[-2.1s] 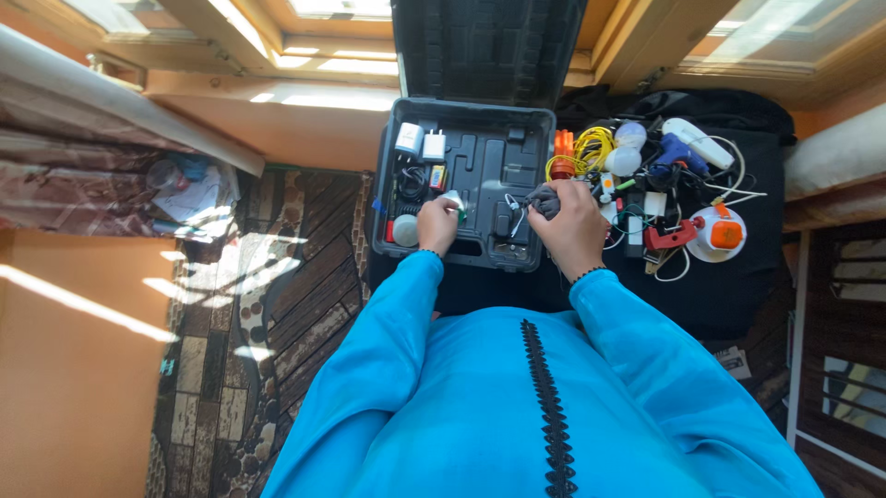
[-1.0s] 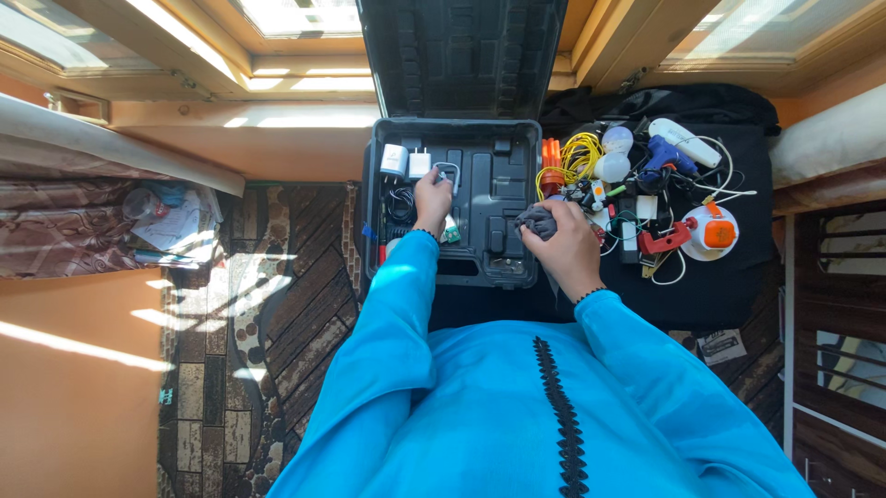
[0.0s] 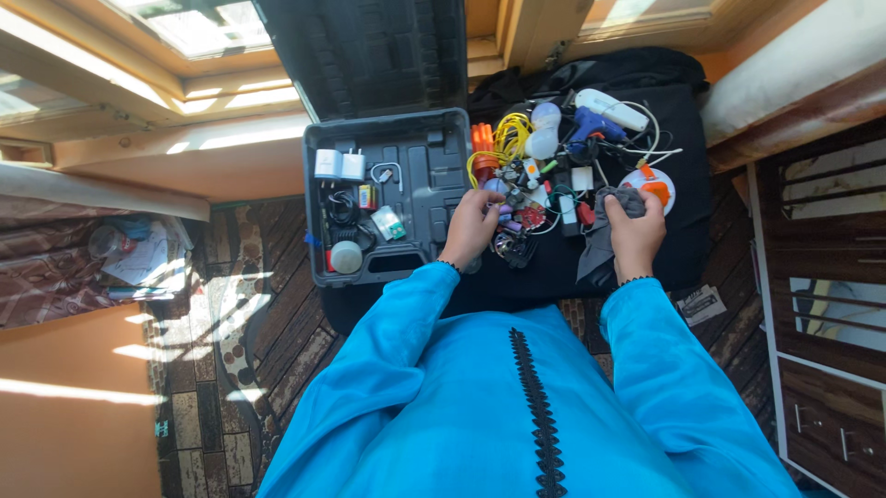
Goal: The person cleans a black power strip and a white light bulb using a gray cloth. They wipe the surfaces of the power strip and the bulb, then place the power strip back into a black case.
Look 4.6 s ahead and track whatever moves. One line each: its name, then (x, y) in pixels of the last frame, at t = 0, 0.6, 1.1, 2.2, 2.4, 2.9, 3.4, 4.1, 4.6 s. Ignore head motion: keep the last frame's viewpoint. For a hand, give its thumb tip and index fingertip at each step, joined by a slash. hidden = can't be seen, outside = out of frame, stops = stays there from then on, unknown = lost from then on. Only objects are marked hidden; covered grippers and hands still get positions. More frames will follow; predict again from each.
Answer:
black flashlight with white side panel: (566, 203) (578, 201) (580, 195) (510, 167) (487, 171) (453, 154) (461, 171) (460, 160) (465, 160)
gray cloth: (613, 217) (603, 251) (610, 249) (504, 206) (502, 159) (434, 212) (472, 151) (496, 143) (451, 215)
left hand: (497, 206)/(499, 200) (579, 236)/(569, 223) (578, 215)/(569, 211) (465, 182)/(498, 182) (449, 177)/(484, 177) (408, 169)/(450, 169) (424, 174)/(464, 179) (434, 172)/(463, 187) (444, 184)/(468, 188)
right hand: (608, 197)/(630, 191) (589, 256)/(597, 230) (597, 248)/(604, 217) (502, 234)/(496, 203) (501, 183)/(490, 153) (447, 226)/(423, 199) (455, 160)/(453, 135) (476, 157)/(473, 136) (454, 213)/(444, 195)

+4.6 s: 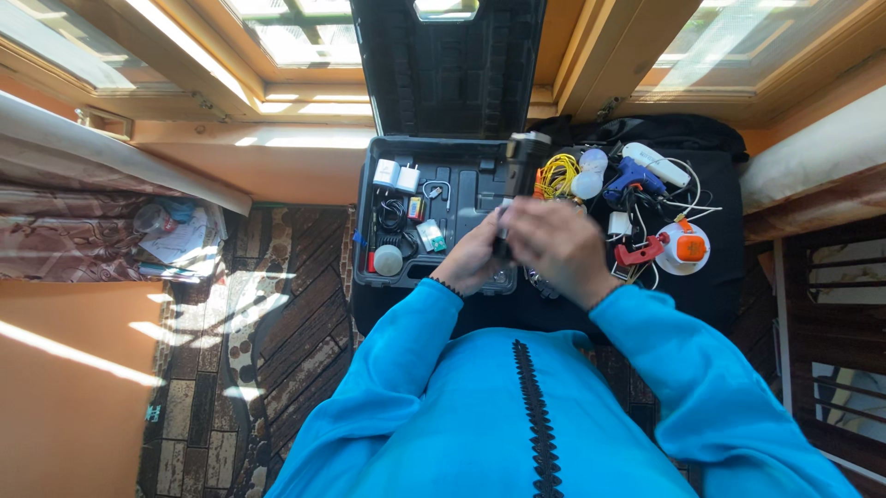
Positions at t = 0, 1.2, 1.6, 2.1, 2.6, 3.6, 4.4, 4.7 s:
black flashlight with white side panel: (516, 191) (520, 205) (518, 206) (523, 216) (523, 213) stops
gray cloth: (509, 235) (512, 238) (506, 244) (533, 216) (559, 188) (560, 224) (569, 205) (580, 181)
left hand: (495, 210)/(517, 216) (497, 211)/(516, 229) (496, 210)/(519, 231) (502, 213)/(517, 228) (507, 207)/(532, 220) (520, 210)/(538, 208) (513, 202)/(532, 213) (512, 204)/(532, 221)
right hand: (512, 235)/(507, 216) (512, 244)/(504, 226) (511, 255)/(500, 238) (529, 222)/(522, 206) (558, 198)/(559, 176) (548, 221)/(546, 201) (558, 209)/(556, 188) (571, 183)/(572, 163)

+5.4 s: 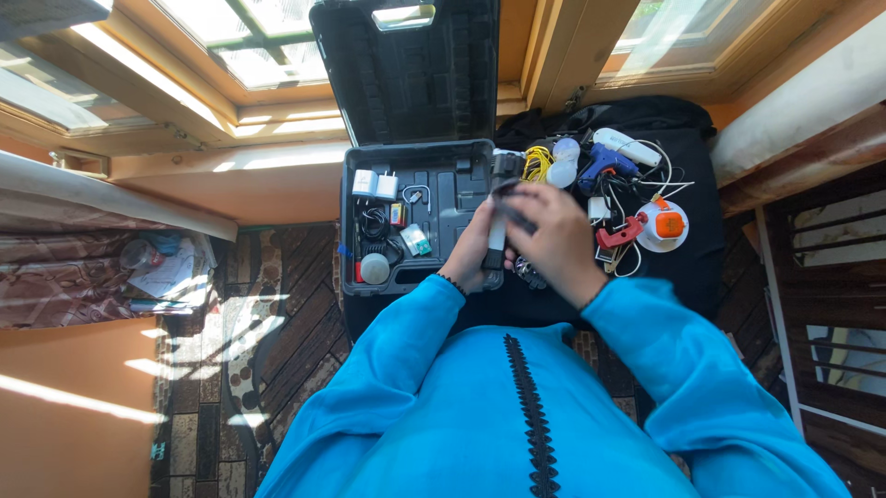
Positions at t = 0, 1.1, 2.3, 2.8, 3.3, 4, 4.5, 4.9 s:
black flashlight with white side panel: (500, 212) (501, 229) (496, 222) (492, 216) (490, 219) (487, 220) (485, 219) (479, 225)
gray cloth: (515, 210) (546, 175) (523, 230) (510, 226) (508, 219) (512, 244) (516, 251) (502, 279)
left hand: (488, 200)/(514, 219) (489, 211)/(522, 226) (484, 198)/(512, 207) (476, 195)/(504, 200) (473, 196)/(502, 206) (474, 190)/(504, 213) (472, 187)/(508, 200) (463, 185)/(510, 200)
right hand: (507, 222)/(506, 201) (529, 186)/(546, 145) (513, 235)/(505, 214) (506, 238)/(501, 197) (501, 232)/(501, 198) (504, 254)/(495, 225) (506, 259)/(499, 231) (493, 277)/(481, 253)

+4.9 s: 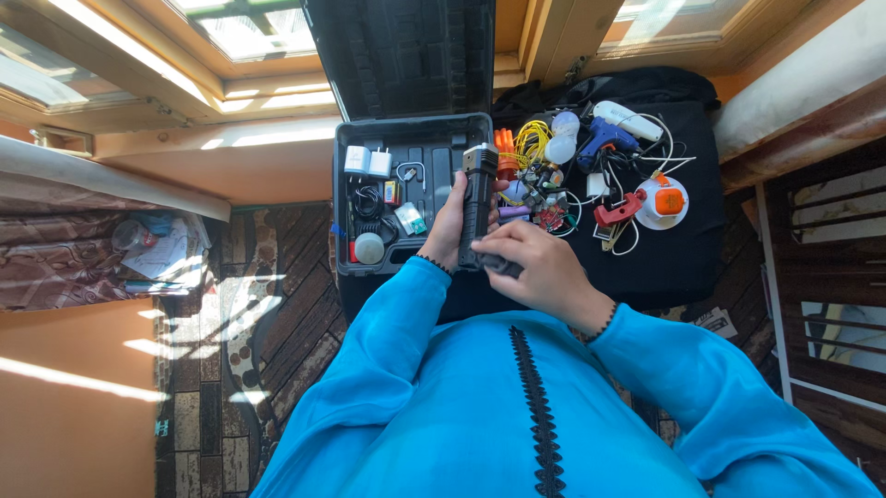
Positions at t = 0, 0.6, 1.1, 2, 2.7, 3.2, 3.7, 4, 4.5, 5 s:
black flashlight with white side panel: (476, 206) (493, 198) (479, 163) (477, 181) (487, 185) (486, 186) (491, 186) (492, 190) (494, 189) (507, 199)
gray cloth: (500, 263) (523, 200) (537, 199) (502, 193) (621, 172) (615, 176) (534, 194) (524, 197) (515, 188) (536, 203)
left hand: (459, 165)/(509, 180) (472, 168)/(506, 179) (475, 166)/(489, 156) (486, 195)/(477, 166) (495, 201)/(479, 171) (496, 199)/(485, 168) (504, 208)/(492, 189) (501, 206)/(487, 176) (498, 207)/(487, 175) (503, 217)/(495, 187)
right hand: (490, 261)/(478, 236) (511, 208)/(504, 181) (527, 208)/(520, 182) (501, 205)/(487, 179) (518, 191)/(505, 163) (508, 196)/(493, 171) (530, 204)/(521, 182) (517, 206)/(505, 180) (512, 198)/(500, 164) (534, 221)/(529, 196)

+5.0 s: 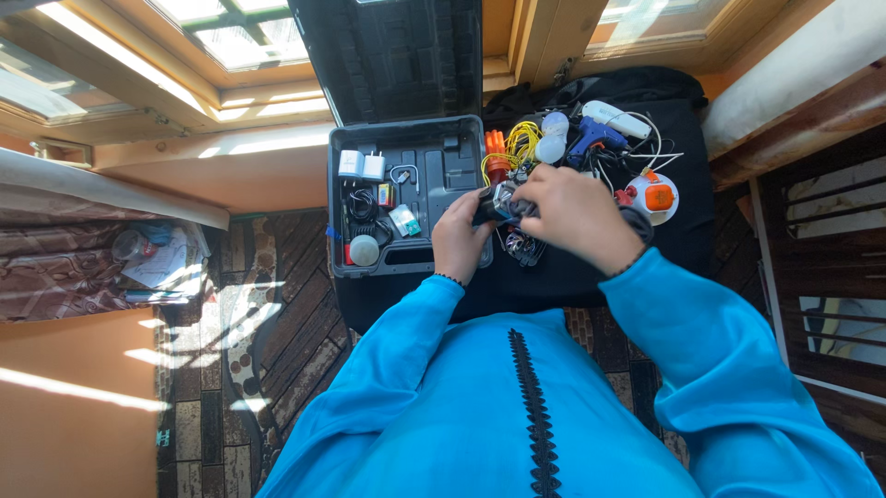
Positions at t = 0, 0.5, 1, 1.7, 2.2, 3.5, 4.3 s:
black flashlight with white side panel: (498, 203) (500, 193) (501, 199) (489, 217) (487, 208) (476, 195) (470, 207)
gray cloth: (526, 206) (542, 170) (519, 196) (525, 165) (516, 175) (501, 169) (505, 168)
left hand: (495, 222)/(486, 192) (504, 214)/(488, 183) (508, 216)/(500, 188) (483, 186)/(506, 197) (474, 171)/(505, 193) (462, 175)/(486, 182) (452, 171)/(492, 196)
right hand: (525, 224)/(519, 200) (540, 185)/(533, 153) (513, 203)/(500, 178) (518, 174)/(510, 145) (509, 186)/(503, 156) (497, 180)/(490, 153) (500, 173)/(489, 146)

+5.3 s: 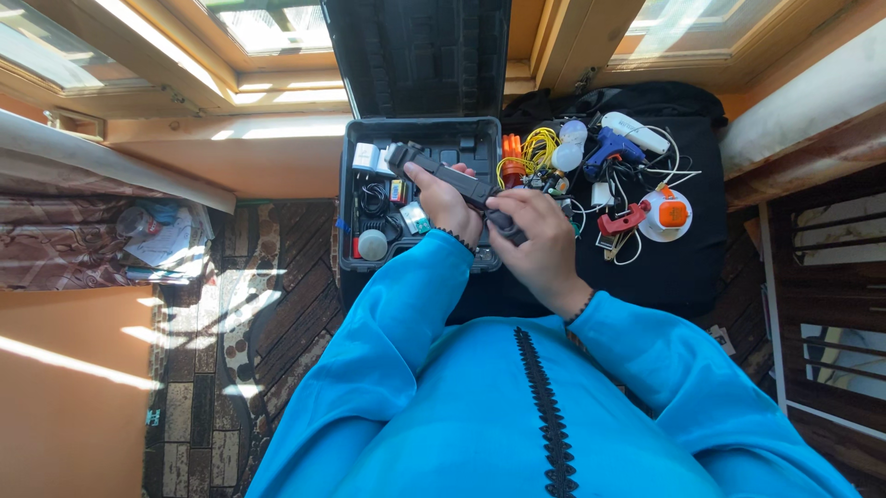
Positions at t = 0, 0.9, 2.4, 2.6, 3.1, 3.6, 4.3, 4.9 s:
black flashlight with white side panel: (446, 176) (462, 163) (510, 183) (517, 175) (527, 168) (524, 157) (520, 194) (520, 210)
gray cloth: (504, 224) (499, 221) (526, 190) (530, 188) (533, 209) (526, 229) (563, 171) (581, 148)
left hand: (408, 170)/(451, 166) (442, 159)/(472, 153) (484, 153)/(529, 162) (486, 147)/(534, 155) (495, 137)/(543, 151) (531, 138)/(539, 146) (511, 159)/(538, 193) (510, 185)/(526, 185)
right hand: (492, 226)/(492, 201) (492, 228)/(483, 193) (519, 196)/(516, 169) (524, 194)/(523, 164) (529, 217)/(524, 187) (515, 233)/(508, 211) (555, 180)/(559, 139) (573, 157)/(578, 126)

